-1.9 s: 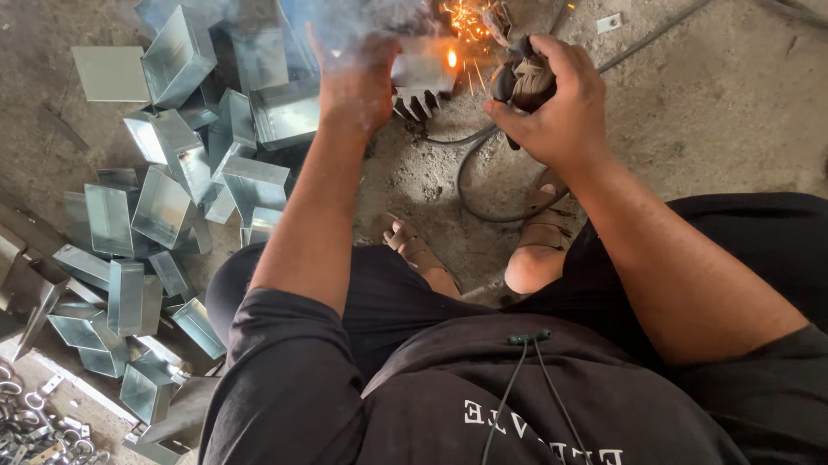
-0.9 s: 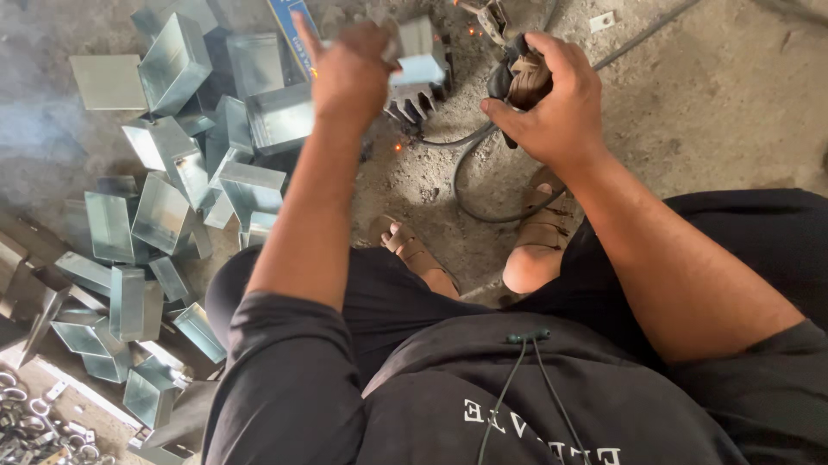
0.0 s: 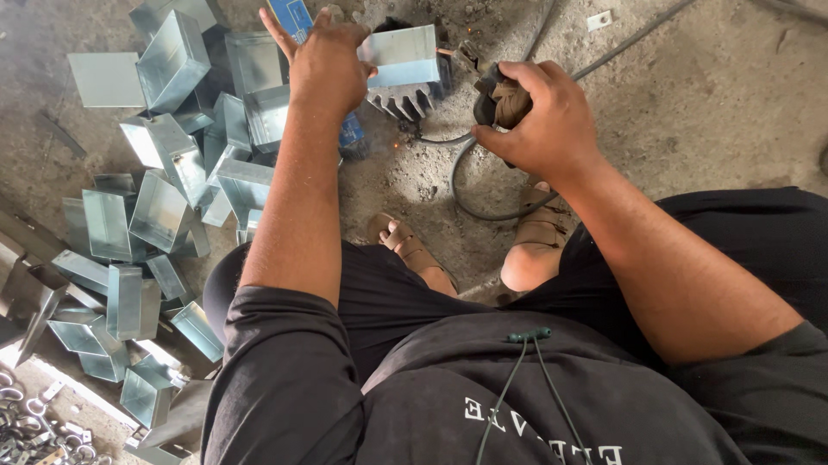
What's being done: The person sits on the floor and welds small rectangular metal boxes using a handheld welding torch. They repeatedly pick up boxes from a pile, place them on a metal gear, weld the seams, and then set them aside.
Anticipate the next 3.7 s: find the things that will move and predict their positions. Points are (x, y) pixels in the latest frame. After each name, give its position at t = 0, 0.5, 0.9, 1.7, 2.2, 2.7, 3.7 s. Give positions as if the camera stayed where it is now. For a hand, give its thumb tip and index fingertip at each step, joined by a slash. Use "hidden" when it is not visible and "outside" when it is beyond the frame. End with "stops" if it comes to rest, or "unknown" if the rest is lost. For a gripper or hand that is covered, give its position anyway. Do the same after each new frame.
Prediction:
handheld welding torch (electrode holder): (499, 96) (501, 98) (500, 100) (516, 82) (510, 84) stops
small rectangular metal box: (400, 57) (404, 58) (401, 63) (395, 72) (404, 61) (411, 67) (416, 70)
left hand: (370, 67)/(367, 33) (366, 64)/(368, 42) (362, 56)/(364, 35) (354, 82)/(360, 79) (371, 74)/(374, 42) (379, 81)/(382, 49) (375, 83)/(367, 69)
right hand: (479, 129)/(505, 68) (479, 133)/(502, 72) (479, 134)/(504, 70) (490, 112)/(526, 55) (484, 114)/(518, 55) (481, 122)/(508, 60) (484, 115)/(512, 53)

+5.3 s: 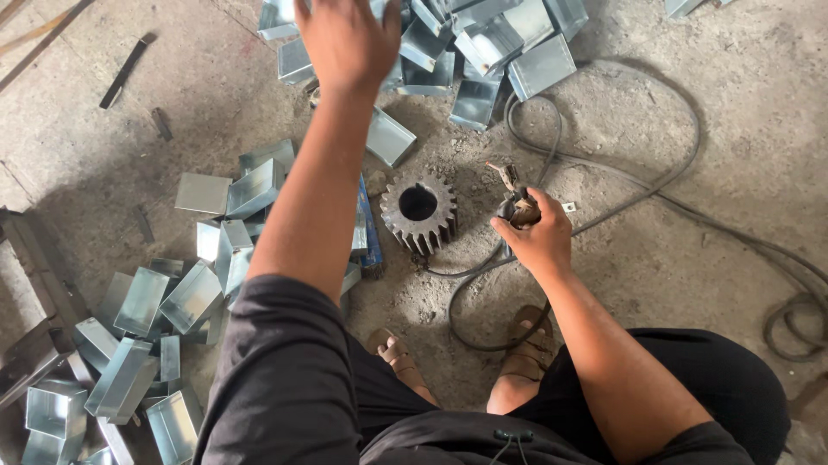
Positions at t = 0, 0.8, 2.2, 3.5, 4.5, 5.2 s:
handheld welding torch (electrode holder): (519, 207) (516, 209) (513, 207) (502, 211) (505, 205) (512, 204)
small rectangular metal box: hidden (333, 223) (423, 191) (431, 179) (432, 174) (432, 167)
right hand: (495, 220)/(530, 190) (493, 227)/(524, 191) (490, 224)/(523, 189) (484, 232)/(506, 195) (487, 226)/(511, 187) (491, 222)/(518, 186)

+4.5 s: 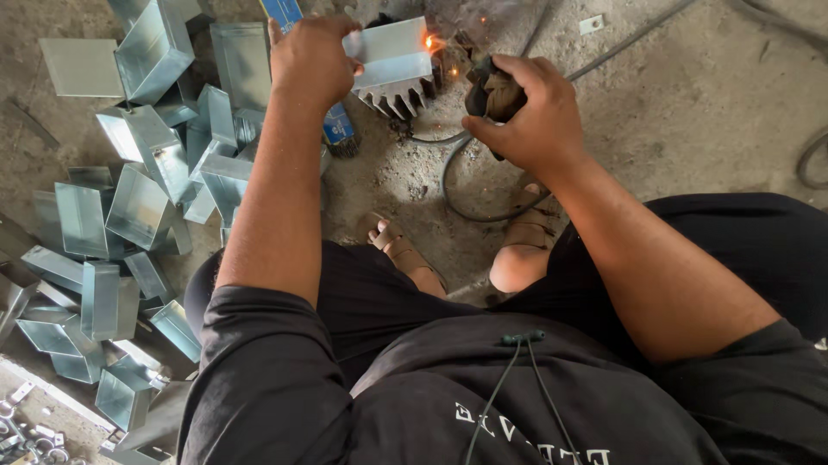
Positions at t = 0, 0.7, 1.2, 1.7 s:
small rectangular metal box: (389, 54) (388, 44) (403, 69) (406, 66)
left hand: (357, 71)/(355, 29) (355, 57)/(353, 31) (365, 75)/(381, 40) (365, 72)/(382, 38)

